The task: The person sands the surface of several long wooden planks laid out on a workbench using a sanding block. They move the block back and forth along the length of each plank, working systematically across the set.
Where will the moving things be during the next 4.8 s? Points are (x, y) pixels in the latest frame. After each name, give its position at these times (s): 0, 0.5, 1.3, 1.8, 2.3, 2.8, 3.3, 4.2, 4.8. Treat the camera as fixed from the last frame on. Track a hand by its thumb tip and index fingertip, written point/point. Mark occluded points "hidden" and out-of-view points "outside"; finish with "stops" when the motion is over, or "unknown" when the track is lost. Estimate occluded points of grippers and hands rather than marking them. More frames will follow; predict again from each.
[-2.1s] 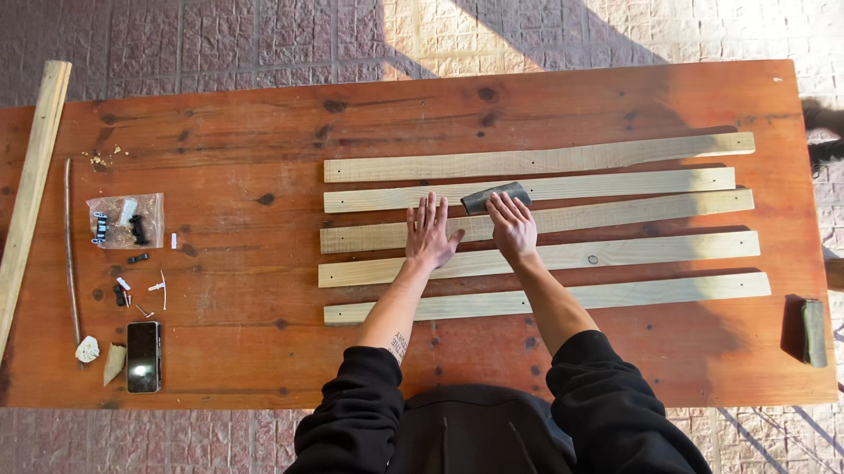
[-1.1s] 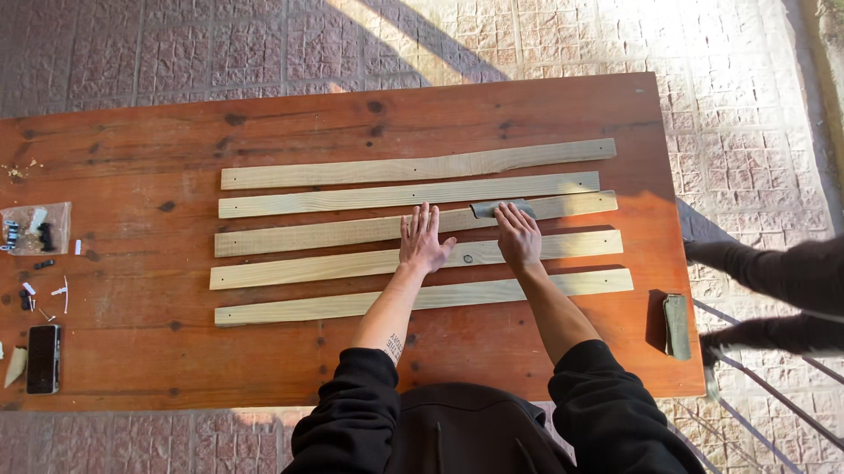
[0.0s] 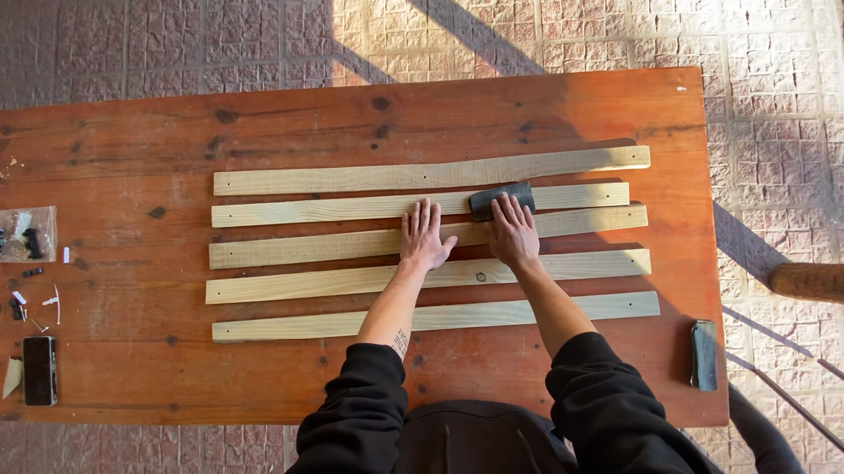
dark gray sandpaper pad: (502, 200) (480, 203) (483, 201) (522, 201) (483, 201) (517, 202) (497, 203) (504, 202) (486, 205)
right hand: (486, 225)/(493, 201) (453, 228)/(466, 203) (457, 223)/(471, 200) (498, 218)/(512, 197) (458, 220)/(473, 200) (489, 217)/(506, 199) (473, 220)/(487, 202) (481, 218)/(494, 200) (457, 222)/(475, 204)

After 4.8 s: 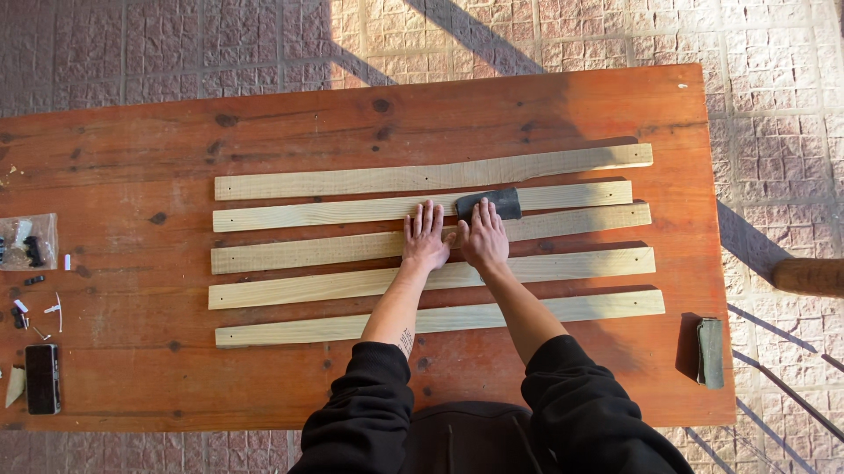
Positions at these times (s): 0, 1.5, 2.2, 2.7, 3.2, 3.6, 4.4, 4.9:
dark gray sandpaper pad: (488, 205) (474, 202) (492, 201) (499, 208) (554, 208) (628, 205) (601, 194) (577, 197)
left hand: (456, 233)/(440, 207) (454, 239)/(441, 207) (459, 234)/(440, 208) (458, 236)/(437, 207) (480, 244)/(459, 212) (536, 241)/(512, 211) (532, 226)/(506, 201) (533, 228)/(506, 201)
right hand: (459, 223)/(476, 205) (452, 223)/(465, 202) (472, 221)/(475, 198) (486, 223)/(479, 210) (538, 222)/(533, 210) (610, 217)/(606, 204) (577, 207)/(579, 195) (553, 211)/(556, 197)

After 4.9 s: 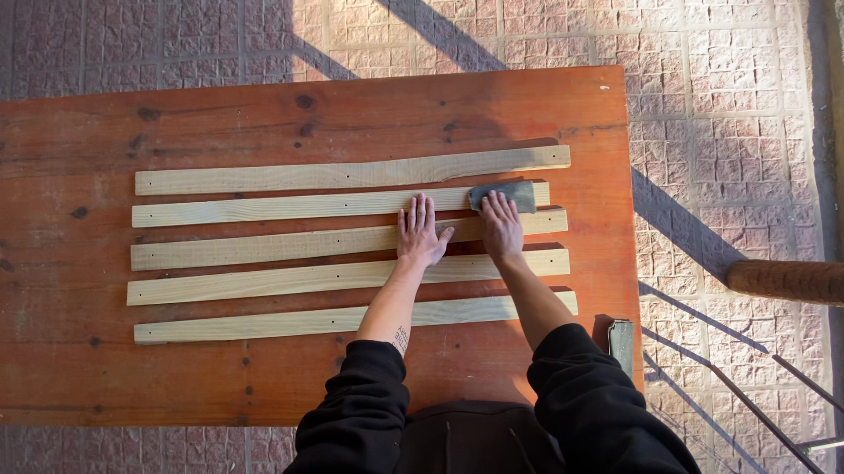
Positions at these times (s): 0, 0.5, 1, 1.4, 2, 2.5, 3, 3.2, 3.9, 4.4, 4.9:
dark gray sandpaper pad: (502, 198) (493, 197) (496, 198) (491, 198) (485, 199) (530, 196) (468, 199) (472, 197) (493, 196) (517, 195) (471, 196)
long rough darker wooden plank: (342, 241) (342, 241) (342, 241) (342, 241) (342, 241) (342, 241) (342, 241) (342, 241) (303, 243) stops
right hand: (479, 211)/(482, 196) (473, 213)/(474, 199) (475, 212)/(477, 198) (471, 215)/(472, 201) (465, 212)/(467, 197) (507, 209)/(509, 194) (448, 215)/(449, 200) (453, 214)/(453, 200) (470, 210)/(472, 197) (495, 208)/(499, 194) (452, 213)/(452, 198)

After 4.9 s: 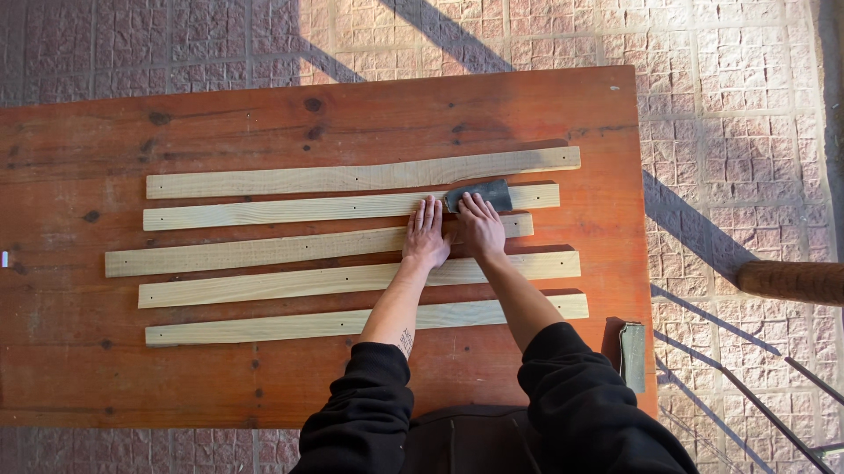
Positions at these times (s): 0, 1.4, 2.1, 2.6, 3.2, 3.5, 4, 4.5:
dark gray sandpaper pad: (477, 198) (538, 196) (525, 196) (532, 200) (502, 269) (505, 289) (460, 312) (313, 321)
left hand: (454, 233)/(439, 202) (459, 233)/(437, 203) (459, 234)/(437, 203) (457, 235)/(437, 205) (448, 300)/(430, 258) (437, 315)/(423, 276) (409, 336)/(394, 299) (279, 345)/(271, 310)
right hand: (458, 215)/(458, 200) (515, 206)/(519, 194) (506, 212)/(506, 198) (518, 214)/(513, 202) (494, 290)/(486, 280) (497, 308)/(489, 300) (455, 326)/(445, 319) (311, 335)/(300, 328)

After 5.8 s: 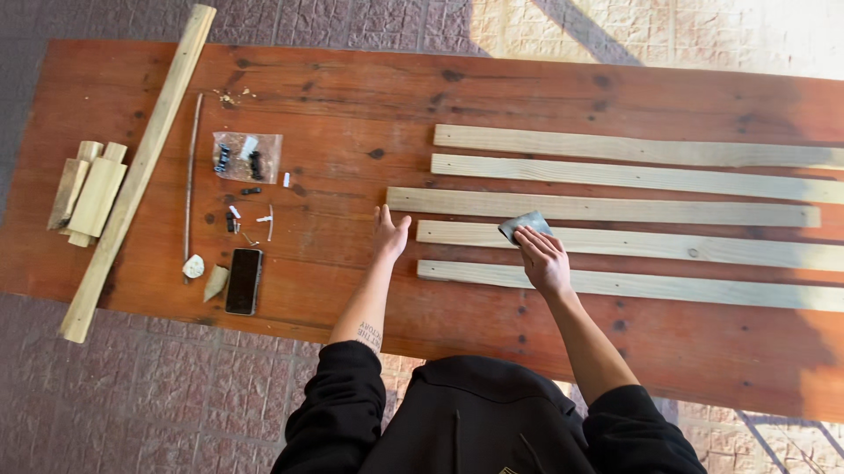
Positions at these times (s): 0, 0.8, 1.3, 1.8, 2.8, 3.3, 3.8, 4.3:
dark gray sandpaper pad: (525, 228) (512, 223) (532, 224) (550, 227) (492, 199) (490, 199) (518, 202) (488, 204)
long rough darker wooden plank: (585, 208) (590, 208) (632, 211) (646, 214) (628, 214) stops
left hand: (410, 219)/(385, 207) (420, 217)/(424, 189) (453, 217)/(459, 189) (467, 218)/(474, 191) (471, 224)/(455, 191) stops
right hand: (521, 243)/(515, 233) (513, 237)/(504, 227) (528, 236)/(523, 225) (546, 239)/(541, 228) (474, 210)/(474, 200) (477, 209)/(472, 195) (502, 215)/(499, 198) (468, 214)/(469, 200)

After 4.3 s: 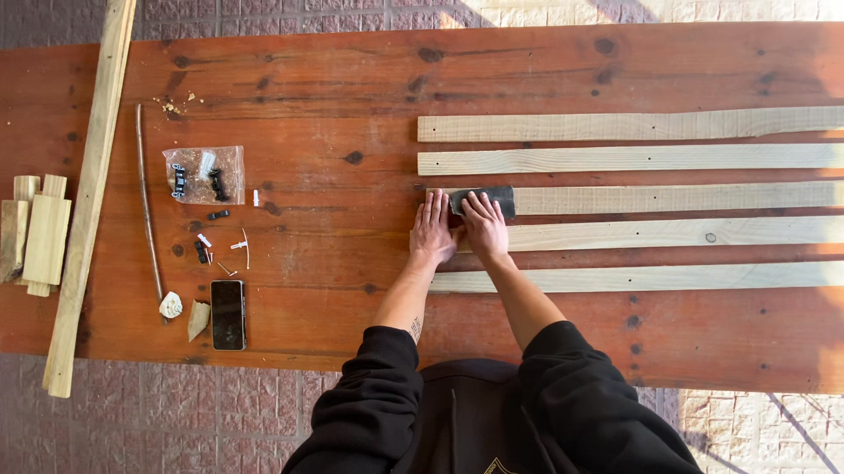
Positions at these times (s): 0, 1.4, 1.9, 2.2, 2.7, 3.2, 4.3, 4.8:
dark gray sandpaper pad: (483, 203) (545, 199) (489, 201) (537, 202) (479, 204) (532, 200) (483, 202) (546, 201)
right hand: (462, 215)/(462, 200) (523, 211)/(525, 194) (468, 217)/(468, 200) (514, 212)/(517, 195) (461, 220)/(459, 203) (510, 210)/(513, 193) (463, 218)/(462, 203) (526, 214)/(529, 197)

